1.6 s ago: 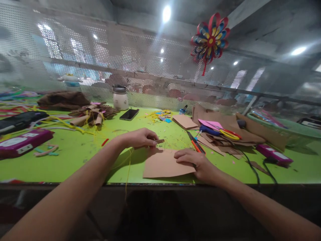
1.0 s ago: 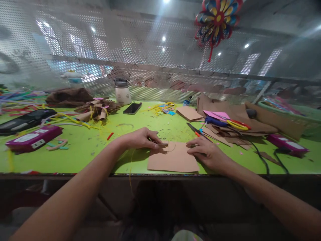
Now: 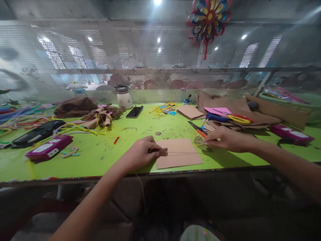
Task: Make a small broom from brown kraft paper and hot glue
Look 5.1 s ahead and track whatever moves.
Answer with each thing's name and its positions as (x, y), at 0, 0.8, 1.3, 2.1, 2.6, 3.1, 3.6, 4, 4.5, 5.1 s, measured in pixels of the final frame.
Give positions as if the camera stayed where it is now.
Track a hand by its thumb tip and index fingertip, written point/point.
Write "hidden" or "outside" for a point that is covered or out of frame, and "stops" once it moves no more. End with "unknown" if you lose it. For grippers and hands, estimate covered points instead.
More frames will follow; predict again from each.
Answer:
blue hot glue gun: (217, 118) (217, 118) (217, 118) (217, 118) (217, 118) (211, 114) (210, 115) (213, 119) (218, 107) (188, 134)
orange utility knife: (199, 131) (199, 131) (200, 125) (205, 130) stops
right hand: (205, 146)/(203, 149) (207, 133)/(211, 136) (205, 126)/(206, 127) (233, 109)/(226, 113) (215, 113)/(217, 112) (211, 117)/(212, 114) (214, 115)/(216, 114) (217, 124)/(215, 122) (212, 109)/(203, 110) (194, 137)/(192, 149)

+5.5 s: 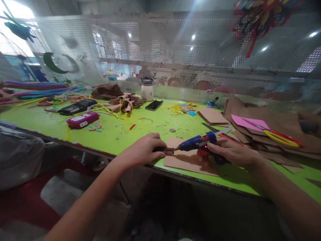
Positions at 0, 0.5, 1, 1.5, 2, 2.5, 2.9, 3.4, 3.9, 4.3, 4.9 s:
right hand: (206, 146)/(203, 160) (202, 147)/(202, 159) (200, 145)/(203, 161) (200, 146)/(204, 161) (199, 145)/(204, 160) (198, 146)/(202, 160) (201, 146)/(207, 160) (201, 146)/(206, 160) (202, 146)/(209, 160) (198, 146)/(205, 161) (197, 147)/(205, 161)

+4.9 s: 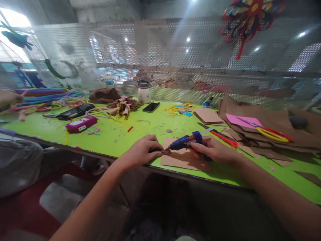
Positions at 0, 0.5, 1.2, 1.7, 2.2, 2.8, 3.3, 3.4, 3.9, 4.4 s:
blue hot glue gun: (189, 141) (189, 142) (189, 141) (191, 141) (193, 140) (192, 141) (191, 142) (193, 142) (196, 138) (192, 141)
right hand: (191, 146)/(199, 159) (190, 146)/(198, 160) (191, 145)/(199, 158) (193, 144)/(201, 158) (194, 144)/(201, 157) (194, 145)/(199, 158) (194, 146)/(197, 158) (195, 146)/(199, 158) (197, 142)/(200, 155) (194, 144)/(200, 158)

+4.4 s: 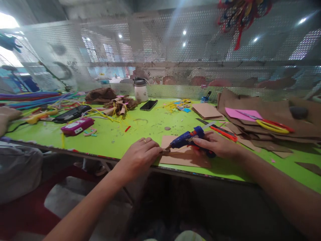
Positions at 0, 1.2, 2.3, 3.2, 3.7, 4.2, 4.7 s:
right hand: (192, 141)/(198, 155) (191, 141)/(203, 155) (192, 140)/(205, 153) stops

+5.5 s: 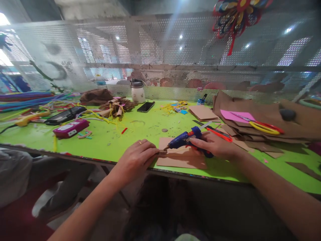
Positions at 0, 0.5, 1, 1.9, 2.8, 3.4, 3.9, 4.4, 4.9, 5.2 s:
blue hot glue gun: (188, 139) (192, 133) (195, 135) (189, 139) (189, 138) (188, 139) (189, 138) (190, 137) (190, 139) (187, 139)
right hand: (190, 141)/(199, 155) (195, 136)/(197, 151) (196, 139)/(194, 153) (190, 142)/(193, 155) (190, 141)/(194, 154) (189, 142)/(193, 154) (191, 140)/(194, 153) (190, 140)/(193, 153) (191, 142)/(194, 154) (189, 142)/(192, 154)

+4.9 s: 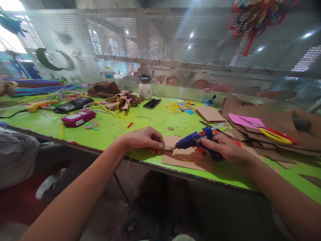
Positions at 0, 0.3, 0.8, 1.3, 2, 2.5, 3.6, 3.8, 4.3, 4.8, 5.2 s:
rolled brown paper broom with yellow string: (167, 149) (167, 149) (167, 149) (167, 149) (167, 149) (167, 148) (169, 140) (169, 140) stops
blue hot glue gun: (198, 139) (196, 139) (198, 139) (198, 138) (196, 138) (197, 139) (205, 128) (205, 129) (202, 133) stops
left hand: (166, 150)/(166, 151) (166, 150)/(165, 151) (167, 150)/(165, 151) (166, 149)/(165, 151) (166, 149)/(165, 151) (166, 149)/(165, 150) (168, 142)/(166, 140) stops
right hand: (200, 142)/(201, 155) (198, 142)/(199, 155) (199, 142)/(199, 154) (200, 140)/(199, 152) (198, 140)/(199, 152) (200, 141)/(199, 153) (209, 130)/(204, 144) (209, 132)/(203, 145) (204, 135)/(201, 148) (203, 136)/(205, 152) (202, 135)/(206, 151)

